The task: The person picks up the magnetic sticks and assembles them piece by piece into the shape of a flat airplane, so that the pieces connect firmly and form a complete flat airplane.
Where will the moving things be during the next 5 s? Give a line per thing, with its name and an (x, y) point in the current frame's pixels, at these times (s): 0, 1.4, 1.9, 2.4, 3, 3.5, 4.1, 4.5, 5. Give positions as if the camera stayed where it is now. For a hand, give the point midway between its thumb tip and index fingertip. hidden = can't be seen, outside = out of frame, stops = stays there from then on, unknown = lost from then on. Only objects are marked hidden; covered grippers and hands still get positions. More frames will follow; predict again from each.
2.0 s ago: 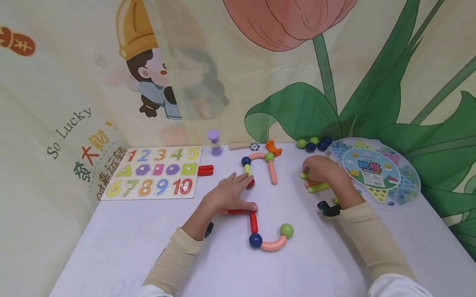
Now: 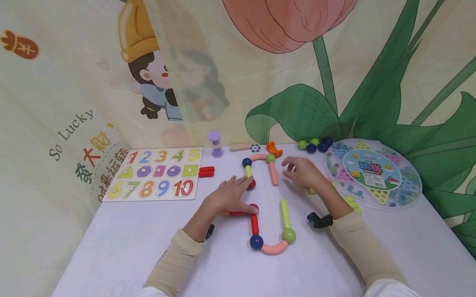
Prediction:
long green magnetic stick: (285, 214) (285, 214) (285, 214) (285, 214) (285, 214) (285, 214) (286, 219) (286, 226) (286, 225)
green magnetic ball: (302, 145) (276, 184) (274, 179) (276, 183) stops
green magnetic ball: (315, 142) (315, 142) (315, 142) (312, 136) (307, 141) (294, 162) (281, 196) (281, 203) (282, 203)
right hand: (282, 169) (268, 189) (266, 184) (310, 136) (310, 143) (292, 160) (273, 201) (274, 202) (276, 186)

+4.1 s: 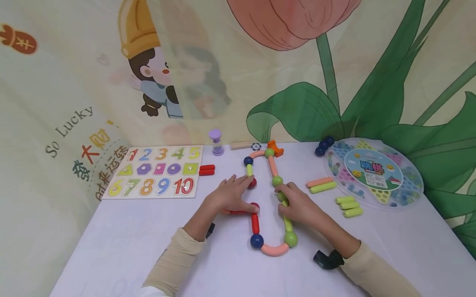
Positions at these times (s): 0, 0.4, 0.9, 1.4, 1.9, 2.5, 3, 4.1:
short red magnetic stick: (207, 172) (207, 172) (210, 172) (257, 175) (266, 178) stops
short red magnetic stick: (207, 167) (207, 167) (207, 167) (207, 167) (207, 167) (207, 167) hidden (269, 203)
right hand: (275, 200) (276, 201) (277, 185) (272, 183) (274, 181) (278, 184) (278, 205) (276, 208)

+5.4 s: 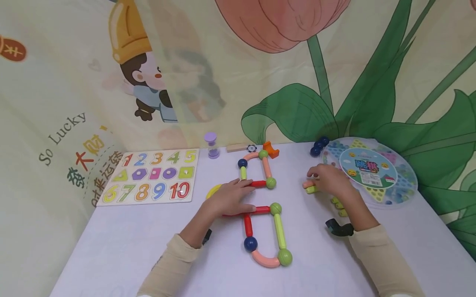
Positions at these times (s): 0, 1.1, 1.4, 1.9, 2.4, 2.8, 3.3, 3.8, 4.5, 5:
magnetic stick and ball assembly: (248, 206) (232, 204) stops
long pink magnetic stick: (309, 184) (271, 181) (270, 181) (270, 181) (270, 181) (277, 182) (277, 179) (282, 180) (282, 184) (274, 182)
long green magnetic stick: (314, 189) (314, 189) (316, 189) (270, 198) (274, 195) stops
dark blue magnetic ball: (315, 152) (315, 152) (315, 152) (315, 152) (306, 161) (299, 168) (291, 177) (292, 180) (292, 185) (293, 187)
left hand: (254, 200) (238, 195) (238, 195) (238, 195) (245, 189) (267, 182) (270, 179) (275, 194) (275, 193) (265, 190)
right hand: (307, 180) (272, 179) (311, 188) (270, 200) unknown

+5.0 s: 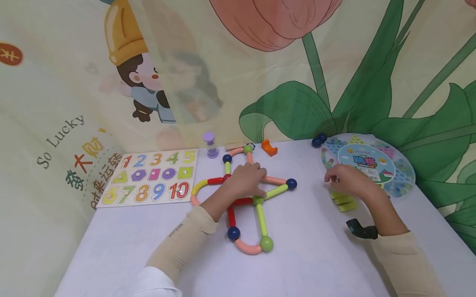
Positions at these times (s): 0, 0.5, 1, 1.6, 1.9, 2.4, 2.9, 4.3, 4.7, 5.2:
short green magnetic stick: (337, 195) (336, 196) (311, 179) (300, 176) stops
short green magnetic stick: (343, 200) (343, 200) (343, 200) (343, 200) (343, 203) (303, 183) stops
dark blue magnetic ball: (316, 143) (316, 143) (316, 143) (316, 143) (316, 143) (316, 143) (316, 143) hidden (307, 169) (307, 169)
dark blue magnetic ball: (322, 138) (322, 138) (322, 138) (322, 138) (322, 138) (322, 138) (322, 138) (322, 138) (315, 143) (318, 183)
right hand: (324, 185) (333, 194) (309, 182) (324, 189) (340, 204) (300, 185) (315, 146) unknown

